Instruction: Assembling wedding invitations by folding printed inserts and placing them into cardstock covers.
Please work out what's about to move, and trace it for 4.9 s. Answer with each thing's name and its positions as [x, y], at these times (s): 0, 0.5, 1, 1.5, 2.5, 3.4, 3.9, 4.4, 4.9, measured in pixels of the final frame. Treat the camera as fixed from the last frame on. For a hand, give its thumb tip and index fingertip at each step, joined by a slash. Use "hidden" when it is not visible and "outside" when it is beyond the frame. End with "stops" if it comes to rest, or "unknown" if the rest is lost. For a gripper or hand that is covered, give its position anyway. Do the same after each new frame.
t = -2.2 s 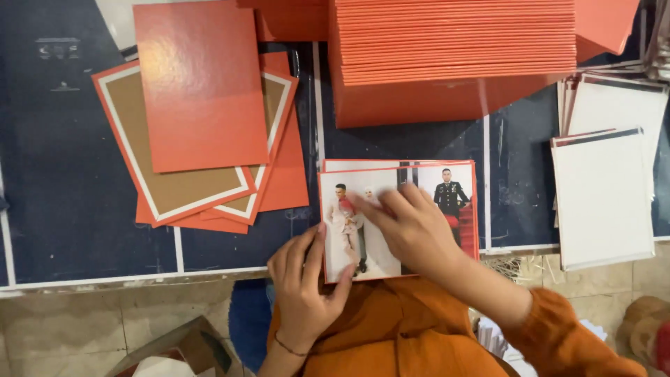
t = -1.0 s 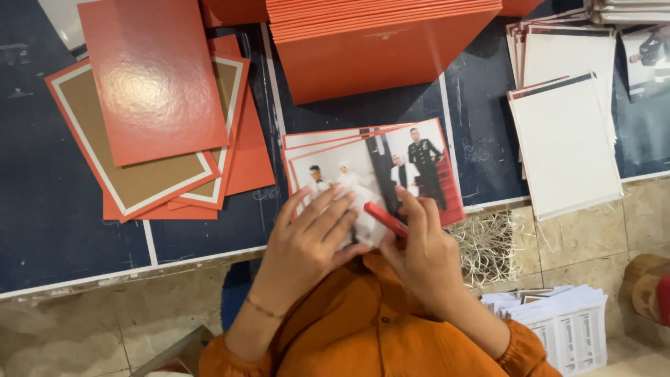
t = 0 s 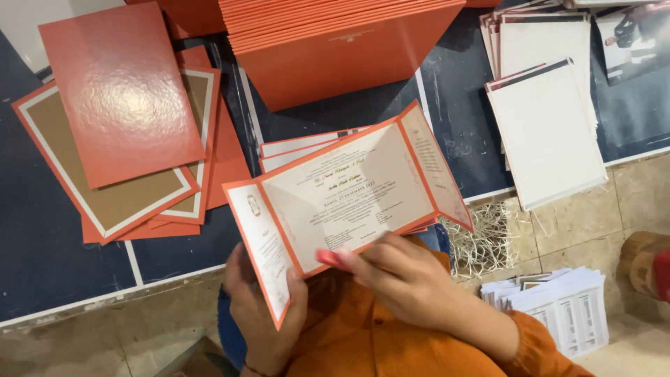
red utility knife: [335, 259] [422, 208] [346, 129] [540, 163] [451, 203] [587, 202] [584, 162] [473, 280] [405, 291]
orange cardstock cover with brown inside: [345, 63] [345, 63] [345, 63] [345, 63] [358, 71] [341, 200] [337, 190] stops
folded insert with couple photos: [546, 134] [546, 134] [546, 134] [546, 134] [546, 134] [570, 126] [542, 106] [450, 115] [463, 118]
folded insert with couple photos: hidden hidden hidden hidden hidden hidden hidden [520, 90] [498, 85]
left hand: [291, 274]/[250, 261] [293, 259]/[290, 288] [294, 260]/[293, 283] [299, 257]/[276, 218] [301, 83]/[304, 82] [309, 273]/[328, 244] [370, 280]/[361, 231] [434, 233]/[436, 201] [395, 228]/[402, 248]
right hand: [368, 271]/[351, 248] [428, 236]/[417, 210] [363, 159]/[347, 125] [552, 152]/[537, 145] [450, 213]/[435, 197] [578, 184]/[582, 186] [549, 175]/[552, 161] [479, 238]/[470, 223] [406, 249]/[399, 238]

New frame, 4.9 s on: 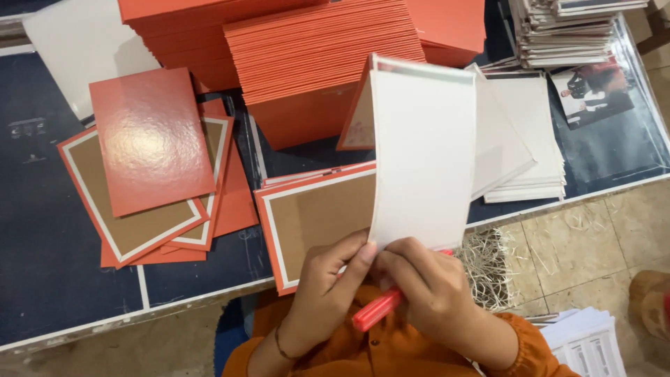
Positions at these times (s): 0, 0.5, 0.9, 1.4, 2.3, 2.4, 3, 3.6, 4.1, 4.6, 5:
red utility knife: [385, 304] [394, 257] [595, 258] [632, 260] [450, 234] [436, 228] [406, 206] [405, 203] [405, 202] [409, 203] [416, 201]
folded insert with couple photos: [421, 155] [417, 224] [306, 270] [221, 268] [335, 224] [328, 215] [327, 189] [329, 191] [326, 185] [316, 178] [315, 193]
left hand: [373, 245]/[381, 265] [361, 270]/[359, 265] [252, 268]/[255, 253] [164, 307]/[169, 294] [275, 260]/[294, 264] [274, 266]/[278, 268] [271, 258]/[262, 287] [269, 261]/[261, 291] [273, 248]/[268, 277] [273, 221]/[265, 240] [275, 219]/[268, 244]
right hand: [386, 266]/[380, 257] [357, 293]/[377, 291] [644, 218]/[630, 213] [578, 281]/[601, 242] [421, 226]/[430, 194] [411, 217]/[419, 187] [395, 197]/[397, 173] [395, 195]/[396, 172] [394, 194]/[396, 172] [398, 193]/[398, 178] [402, 191]/[404, 176]

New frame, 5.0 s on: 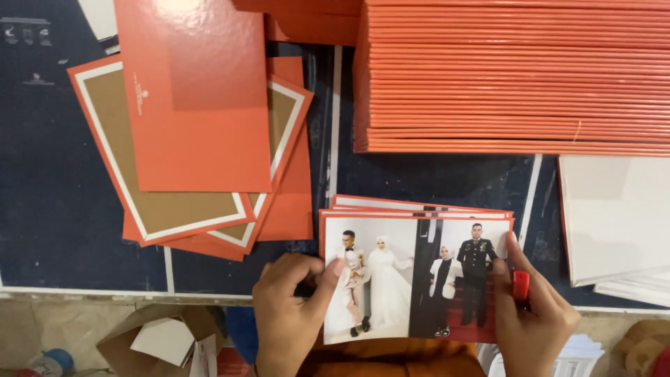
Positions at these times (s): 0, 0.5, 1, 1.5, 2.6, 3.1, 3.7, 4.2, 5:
red utility knife: [520, 287] [517, 283] [504, 279] [497, 271] [537, 289] [525, 287] [523, 287] [488, 310] [504, 307]
folded insert with couple photos: [414, 279] [414, 280] [413, 280] [412, 281] [411, 280] [411, 280] [412, 280] [411, 281] [417, 293]
left hand: [339, 261]/[323, 286] [340, 260]/[321, 291] [338, 259]/[319, 288] [343, 260]/[321, 290] [340, 262]/[317, 289] [347, 267]/[314, 284] [343, 274]/[312, 280] [349, 266]/[313, 280] [356, 317]/[329, 305]
right hand: [504, 264]/[514, 243] [502, 262]/[513, 240] [502, 268]/[508, 239] [502, 272]/[504, 237] [486, 302]/[500, 311] [486, 303]/[509, 311] [487, 294]/[532, 314] [513, 322]/[490, 304] [411, 277]/[381, 260]

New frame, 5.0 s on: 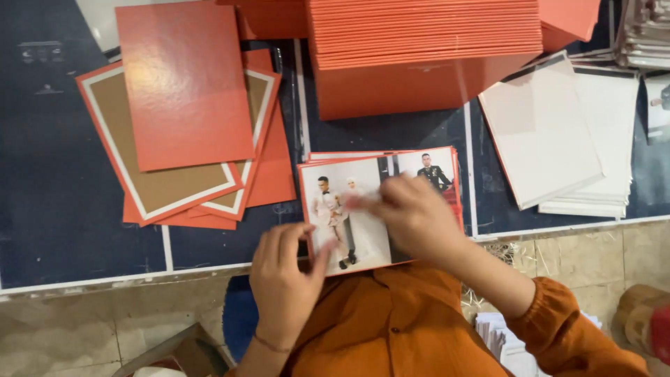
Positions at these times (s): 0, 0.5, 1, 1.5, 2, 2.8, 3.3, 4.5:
red utility knife: [453, 209] [405, 229] [413, 236] [511, 240] [432, 224] [410, 148] [432, 243] [480, 224]
folded insert with couple photos: [381, 213] [381, 213] [382, 212] [386, 209] [397, 208] [374, 218] [376, 218] [380, 205]
orange cardstock cover with brown inside: [414, 88] [414, 88] [414, 88] [414, 88] [414, 88] [414, 88] [414, 88] [426, 80]
left hand: [334, 241]/[310, 235] [312, 269]/[285, 251] [365, 274]/[345, 206] [358, 223]/[340, 207] [392, 226]/[356, 172] [250, 227]/[240, 252] [247, 228]/[239, 258] [383, 95]/[408, 67]
right hand: [377, 207]/[349, 195] [327, 243]/[299, 229] [386, 262]/[416, 215] [488, 241]/[496, 237] [450, 245]/[459, 209] [407, 183]/[408, 147] [447, 259]/[435, 238] [464, 232]/[460, 221]

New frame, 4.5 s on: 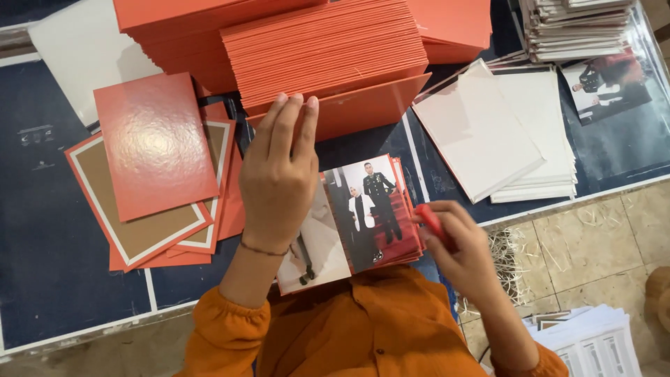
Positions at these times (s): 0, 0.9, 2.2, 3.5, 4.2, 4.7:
red utility knife: [432, 224] [584, 169] [373, 288] hidden [590, 228] [491, 243]
orange cardstock cover with brown inside: [340, 108] [340, 227] [307, 258] stops
folded insert with couple photos: [478, 131] [501, 102] [382, 257] [227, 284] [262, 297] [369, 278]
left hand: [306, 126]/[316, 101] [336, 300]/[330, 259] [324, 324]/[351, 286] [138, 358]/[155, 330] outside/[247, 349] [298, 323]/[309, 310]
right hand: [419, 234]/[414, 225] [576, 158]/[571, 169] [337, 329]/[355, 320] unknown

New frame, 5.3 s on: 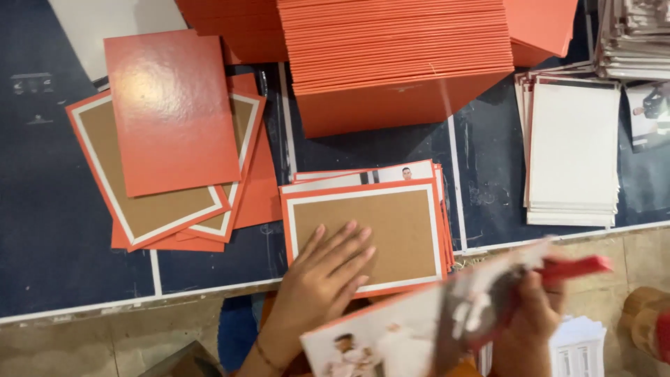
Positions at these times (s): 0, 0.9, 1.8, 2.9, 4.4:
red utility knife: [571, 269] [441, 231] [443, 225] stops
orange cardstock cover with brown inside: [363, 239] [359, 181] stops
folded insert with couple photos: [434, 319] [361, 245] [363, 242] stops
left hand: [361, 281]/[374, 249] [291, 241]/[284, 253] [295, 235]/[284, 247] [295, 232]/[289, 246] [295, 224]/[290, 249]
right hand: [528, 276]/[544, 256] [439, 232]/[439, 199] [433, 225]/[437, 196] stops

